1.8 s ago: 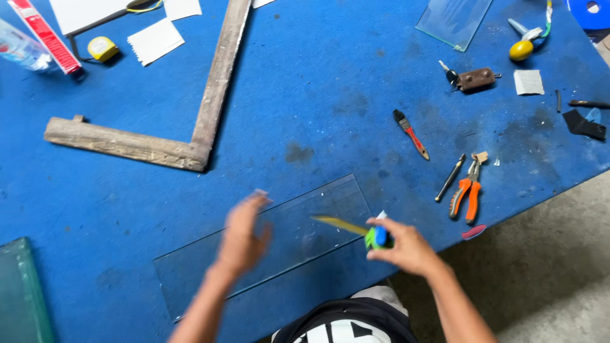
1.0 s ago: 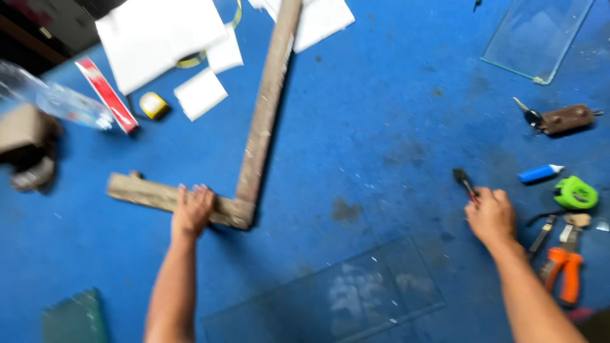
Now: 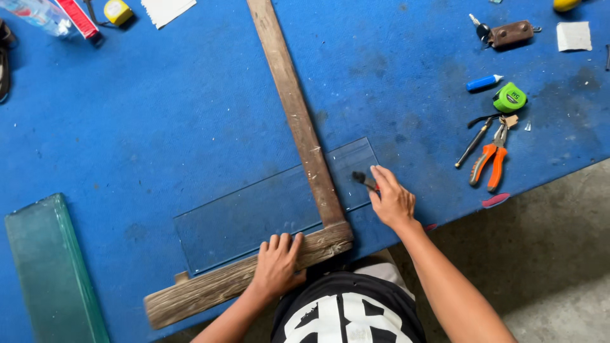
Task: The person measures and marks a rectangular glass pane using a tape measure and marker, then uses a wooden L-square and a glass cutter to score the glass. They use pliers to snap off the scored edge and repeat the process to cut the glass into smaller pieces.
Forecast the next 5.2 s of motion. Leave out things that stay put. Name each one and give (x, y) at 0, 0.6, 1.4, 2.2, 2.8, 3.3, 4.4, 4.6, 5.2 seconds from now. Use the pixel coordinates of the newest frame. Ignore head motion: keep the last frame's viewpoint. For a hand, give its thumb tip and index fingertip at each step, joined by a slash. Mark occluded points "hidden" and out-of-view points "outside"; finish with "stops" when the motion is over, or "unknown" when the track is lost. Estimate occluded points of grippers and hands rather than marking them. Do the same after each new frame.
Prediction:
wooden L-square: (320, 186) (333, 199) (338, 183) (340, 183) (338, 190) (339, 190) (332, 176) (331, 177) (327, 170)
red-handled brush: (371, 186) (366, 243) (371, 233) (371, 236) (376, 199) (366, 204) (460, 90) stops
pen-style glass cutter: (474, 143) (474, 143) (474, 143) (474, 143) (474, 143) (474, 143) (438, 179) (393, 203) (372, 214)
left hand: (300, 273)/(300, 235) (281, 284)/(270, 238) (264, 279)/(264, 244) (266, 277)/(266, 243) (265, 278)/(265, 245) (266, 278)/(266, 245) (305, 218)/(288, 197) stops
right hand: (372, 194)/(372, 168) (364, 248)/(368, 231) (363, 234)/(364, 218) (369, 234)/(364, 217) (379, 203)/(385, 191) (375, 214)/(368, 203) (413, 169)/(410, 169) (379, 195)/(375, 193) (362, 210)/(361, 199)

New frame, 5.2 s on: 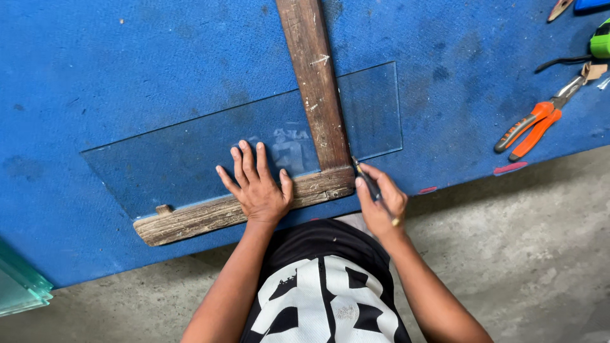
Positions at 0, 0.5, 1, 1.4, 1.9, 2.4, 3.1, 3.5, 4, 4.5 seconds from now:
wooden L-square: (331, 141) (327, 130) (328, 125) (328, 125) (328, 132) (329, 142) (144, 153) (87, 57) (74, 28) (74, 28)
red-handled brush: (560, 9) (560, 9) (560, 9) (560, 9) (560, 9) (560, 9) outside (582, 2) stops
pen-style glass cutter: (375, 191) (355, 112) (353, 102) (352, 102) (365, 176) (467, 154) (509, 104) stops
long clear glass pane: (250, 145) (250, 145) (250, 145) (250, 145) (250, 145) (250, 145) (250, 145) (250, 145) (294, 164) (338, 100)
left hand: (282, 170)/(260, 143) (284, 171)/(263, 143) (284, 170)/(264, 143) (283, 169)/(263, 142) (283, 168)/(261, 140) (294, 219)/(288, 181) (75, 214)/(70, 176) (16, 90)/(4, 78) (269, 182)/(232, 151) (349, 121)/(351, 60)
right hand: (361, 180)/(363, 166) (352, 102)/(345, 81) (353, 94)/(343, 76) (351, 92)/(342, 76) (360, 166)/(353, 151) (460, 141)/(467, 137) (557, 1)/outside (406, 107)/(399, 93) (399, 180)/(406, 155) (412, 205)/(409, 206)

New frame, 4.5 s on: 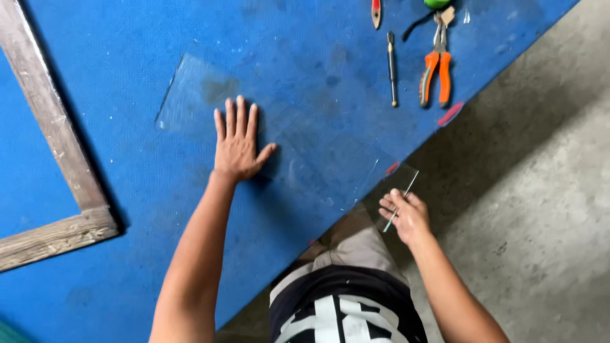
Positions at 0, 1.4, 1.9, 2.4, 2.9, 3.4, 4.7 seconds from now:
wooden L-square: (81, 181) (81, 181) (81, 181) (81, 181) (94, 174) (177, 156) (296, 165)
long clear glass pane: (276, 138) (283, 137) (271, 128) (238, 125) (233, 113) stops
left hand: (277, 145)/(254, 105) (263, 92)/(242, 51) (279, 215)/(240, 202) (327, 192)/(291, 172) (81, 223)/(78, 215) (191, 237)/(171, 194) (271, 266)/(252, 231)
right hand: (394, 190)/(395, 193) (327, 174)/(335, 148) (257, 111)/(254, 73) (211, 120)/(174, 98) (342, 147)/(333, 128) (288, 193)/(277, 177) (333, 201)/(338, 183)

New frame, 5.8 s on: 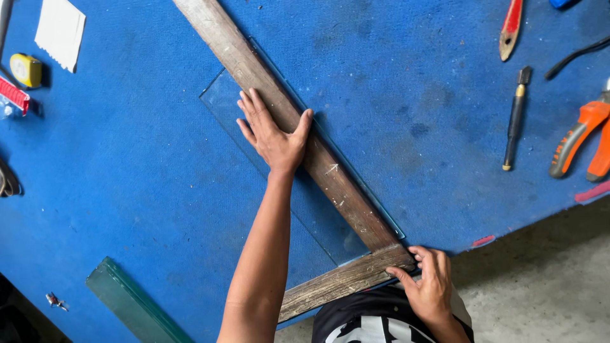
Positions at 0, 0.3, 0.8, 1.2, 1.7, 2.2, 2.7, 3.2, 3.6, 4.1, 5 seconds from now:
red-handled brush: (512, 26) (512, 26) (512, 26) (512, 26) (512, 26) (512, 26) (512, 26) (512, 26) outside (253, 35) (477, 99)
left hand: (311, 112)/(249, 91) (314, 110)/(254, 91) (312, 106)/(252, 89) (310, 107)/(251, 90) (309, 111)/(251, 92) (310, 111)/(252, 93) (311, 109)/(255, 94) (302, 101)/(256, 88) (289, 104)/(254, 88) stops
right hand: (390, 271)/(412, 251) (392, 269)/(413, 249) (395, 271)/(413, 249) (394, 270)/(413, 250) (397, 270)/(414, 249) (397, 269)/(415, 248) (395, 270)/(414, 250) (453, 182)/(457, 181) (453, 14)/outside (278, 37)/(267, 28) (515, 134)/(514, 109)

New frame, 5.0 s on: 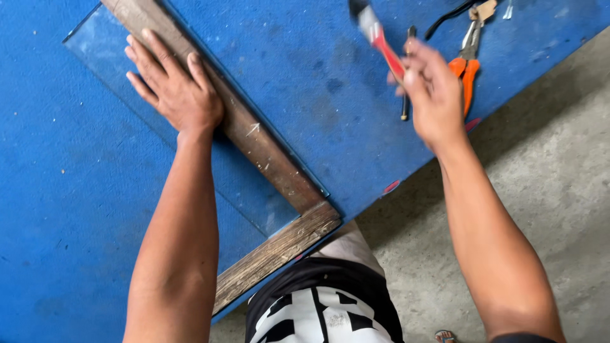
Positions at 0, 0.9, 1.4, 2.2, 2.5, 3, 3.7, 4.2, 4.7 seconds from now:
wooden L-square: (281, 173) hidden hidden (244, 164) (244, 164) (245, 163) (268, 176) hidden hidden
red-handled brush: (381, 44) hidden hidden outside stops
pen-style glass cutter: (408, 76) (357, 213) (335, 227) outside outside outside (272, 116) (345, 225) (412, 213)
right hand: (410, 80)/(407, 58) (358, 205)/(340, 193) (323, 238)/(320, 202) outside outside outside (245, 108)/(235, 102) (333, 217)/(322, 204) (387, 195)/(387, 175)

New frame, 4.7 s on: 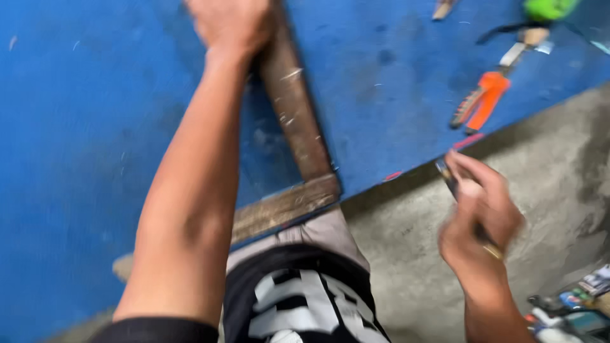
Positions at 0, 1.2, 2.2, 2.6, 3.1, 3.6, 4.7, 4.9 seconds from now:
wooden L-square: hidden (196, 149) (181, 163) (181, 163) hidden hidden hidden hidden
pen-style glass cutter: (469, 208) (486, 36) (479, 34) stops
long clear glass pane: (255, 95) (255, 95) (250, 100) (290, 147) stops
orange-handled pliers: (488, 91) (488, 91) (530, 90) (485, 117) (379, 202) (398, 206) (371, 207) (371, 205)
small tan cardboard scrap: (535, 36) (535, 36) (535, 36) (467, 130) (348, 209) (341, 215) stops
right hand: (474, 182)/(464, 164) (460, 78)/(478, 48) (516, 99)/(539, 82) (479, 121)/(482, 121) (376, 218)/(374, 205) (406, 225)/(391, 208) (382, 219)/(356, 206) (378, 217)/(358, 204)

